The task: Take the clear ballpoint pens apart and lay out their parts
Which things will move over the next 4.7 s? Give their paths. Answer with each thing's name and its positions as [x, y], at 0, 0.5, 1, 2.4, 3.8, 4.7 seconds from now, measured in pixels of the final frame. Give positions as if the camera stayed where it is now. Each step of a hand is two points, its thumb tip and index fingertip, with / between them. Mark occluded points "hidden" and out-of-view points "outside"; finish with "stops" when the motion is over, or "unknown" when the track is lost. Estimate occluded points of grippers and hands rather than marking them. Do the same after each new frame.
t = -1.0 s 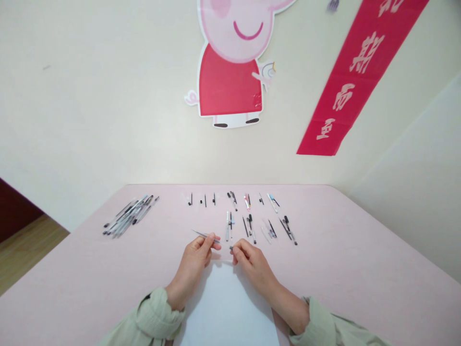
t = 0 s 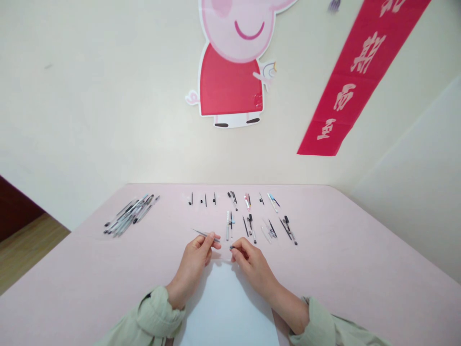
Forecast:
thin black pen refill: [206, 235] [206, 236] [205, 236] [216, 233] [213, 228] [213, 228]
small black pen cap: [232, 248] [233, 249] [239, 248] hidden hidden [218, 225]
clear pen barrel: [222, 259] [222, 259] [224, 259] [219, 254] [206, 234] [205, 235]
left hand: [215, 233]/[219, 238] [214, 233]/[219, 238] [212, 231]/[217, 238] [219, 236]/[221, 245] [201, 231]/[205, 227] [201, 234]/[204, 230]
right hand: [234, 251]/[233, 257] [234, 253]/[235, 254] [238, 251]/[240, 249] [225, 264]/[227, 272] [229, 263]/[220, 263] [220, 227]/[216, 227]

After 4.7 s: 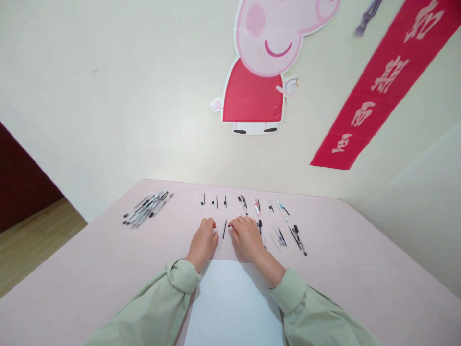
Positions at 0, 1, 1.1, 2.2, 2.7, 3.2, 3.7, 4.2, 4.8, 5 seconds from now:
clear ballpoint pen with black refill: hidden hidden hidden [161, 203] [226, 250] [236, 247] [235, 249] [235, 254] [232, 250] [232, 250]
left hand: [214, 233]/[217, 230] [217, 232]/[220, 232] [217, 232]/[220, 231] [168, 206]/[167, 208] [230, 250]/[231, 252] [224, 245]/[224, 242] [224, 250]/[226, 251] [223, 251]/[216, 267] [221, 243]/[213, 264] [221, 243]/[214, 263]
right hand: [233, 229]/[229, 228] [236, 230]/[229, 226] [238, 230]/[229, 226] [226, 274]/[213, 276] [246, 242]/[239, 257] [257, 243]/[253, 263] [255, 245]/[247, 262] [253, 246]/[248, 264] [253, 247]/[247, 250] [254, 246]/[247, 251]

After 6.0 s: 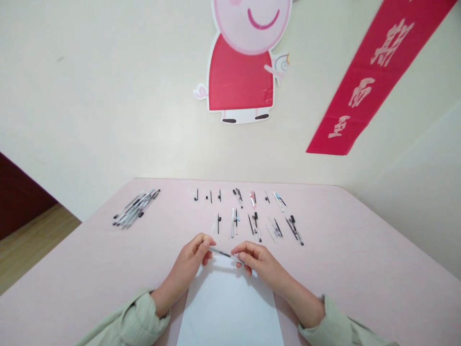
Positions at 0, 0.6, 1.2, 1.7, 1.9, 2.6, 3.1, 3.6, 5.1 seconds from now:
clear ballpoint pen with black refill: [220, 252] [215, 244] [217, 245] [212, 240] [203, 236] [178, 226] [176, 227] [201, 239] [218, 238]
clear pen barrel: [236, 259] [235, 256] [234, 255] [236, 252] [234, 250] [209, 231] [202, 228] [205, 224] [205, 224]
left hand: [211, 239]/[214, 248] [217, 243]/[219, 244] [219, 245]/[220, 244] [211, 237]/[213, 239] [201, 231]/[203, 234] [179, 221]/[180, 226] [177, 221]/[179, 226] [200, 231]/[202, 238] [200, 215]/[201, 210]
right hand: [238, 253]/[233, 255] [236, 255]/[234, 255] [237, 253]/[234, 260] [237, 256]/[240, 253] [239, 254]/[241, 253] [212, 233]/[206, 227] [207, 228]/[202, 224] [204, 249]/[205, 257] [222, 250]/[216, 259]

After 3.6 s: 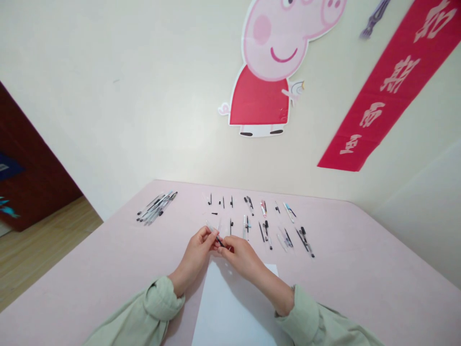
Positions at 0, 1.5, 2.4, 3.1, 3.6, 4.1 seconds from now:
clear ballpoint pen with black refill: [218, 239] [233, 240] [233, 239] [230, 241] stops
clear and black pen cap: [215, 213] [217, 214] [222, 222] stops
left hand: [218, 231]/[219, 238] [214, 218]/[215, 213] [215, 225]/[218, 224] [219, 219]/[219, 223] [231, 228]/[228, 234] [211, 225]/[206, 234]
right hand: [220, 249]/[220, 256] [235, 252]/[230, 260] stops

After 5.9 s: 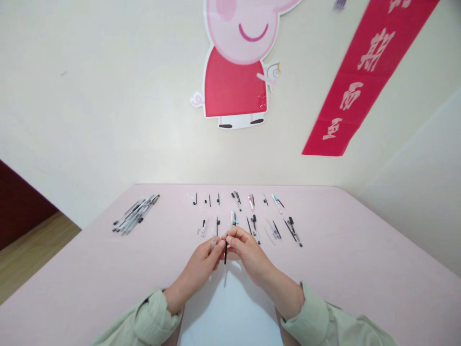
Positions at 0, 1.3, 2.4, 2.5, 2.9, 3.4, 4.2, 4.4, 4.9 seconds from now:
left hand: [225, 240]/[221, 256] [220, 243]/[221, 244] stops
right hand: [226, 238]/[229, 241] [228, 245]/[225, 249] [229, 245]/[225, 252] [229, 245]/[225, 252] [228, 248]/[223, 254] [229, 247]/[226, 254] [228, 246]/[225, 256] [227, 245]/[225, 254] [224, 247]/[223, 252]

